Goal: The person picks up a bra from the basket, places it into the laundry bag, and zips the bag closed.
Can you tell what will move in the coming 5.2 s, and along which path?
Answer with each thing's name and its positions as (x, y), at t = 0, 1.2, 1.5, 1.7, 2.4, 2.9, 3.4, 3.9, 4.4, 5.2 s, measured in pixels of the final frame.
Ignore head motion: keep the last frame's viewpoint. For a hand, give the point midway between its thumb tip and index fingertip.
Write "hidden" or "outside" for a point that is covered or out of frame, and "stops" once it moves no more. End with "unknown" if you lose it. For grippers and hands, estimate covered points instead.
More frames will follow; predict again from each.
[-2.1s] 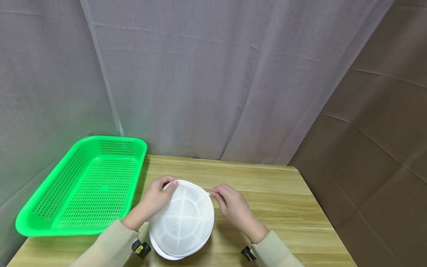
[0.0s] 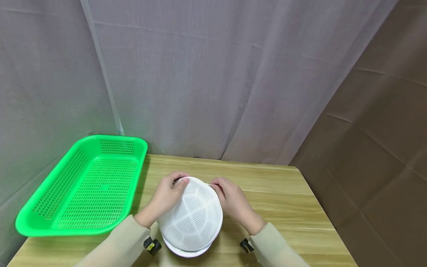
white mesh laundry bag: (191, 217) (189, 212) (188, 212) (188, 213) (188, 216) (186, 213) (185, 211) (186, 211) (190, 218) (186, 213)
left hand: (197, 179) (193, 176) (194, 177) (194, 178) (195, 180) (190, 178) (186, 178) (190, 176) (202, 182) (193, 178)

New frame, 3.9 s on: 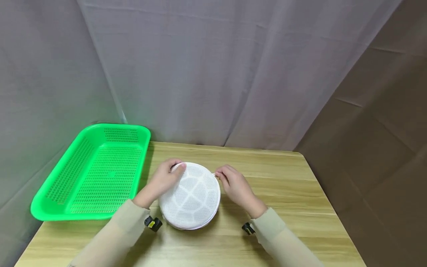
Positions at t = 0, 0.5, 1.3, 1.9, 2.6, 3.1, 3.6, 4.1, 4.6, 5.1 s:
left hand: (193, 164) (204, 170) (196, 165) (190, 164) (186, 162) (198, 166) (197, 167) (190, 163) (199, 167) (195, 172)

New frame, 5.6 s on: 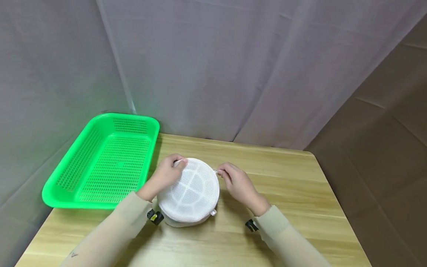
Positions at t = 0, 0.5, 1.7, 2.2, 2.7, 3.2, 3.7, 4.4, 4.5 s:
left hand: (195, 162) (194, 161) (206, 163) (208, 163) (204, 165) (200, 163) (197, 162) (208, 165) (209, 166)

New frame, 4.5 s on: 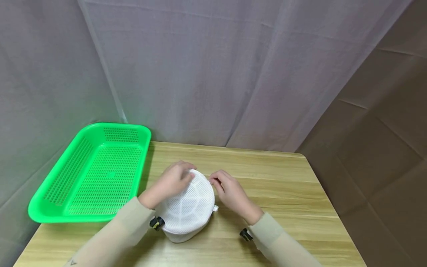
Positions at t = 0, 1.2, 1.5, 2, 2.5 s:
left hand: (202, 171) (191, 167) (199, 170) (206, 178) (203, 176)

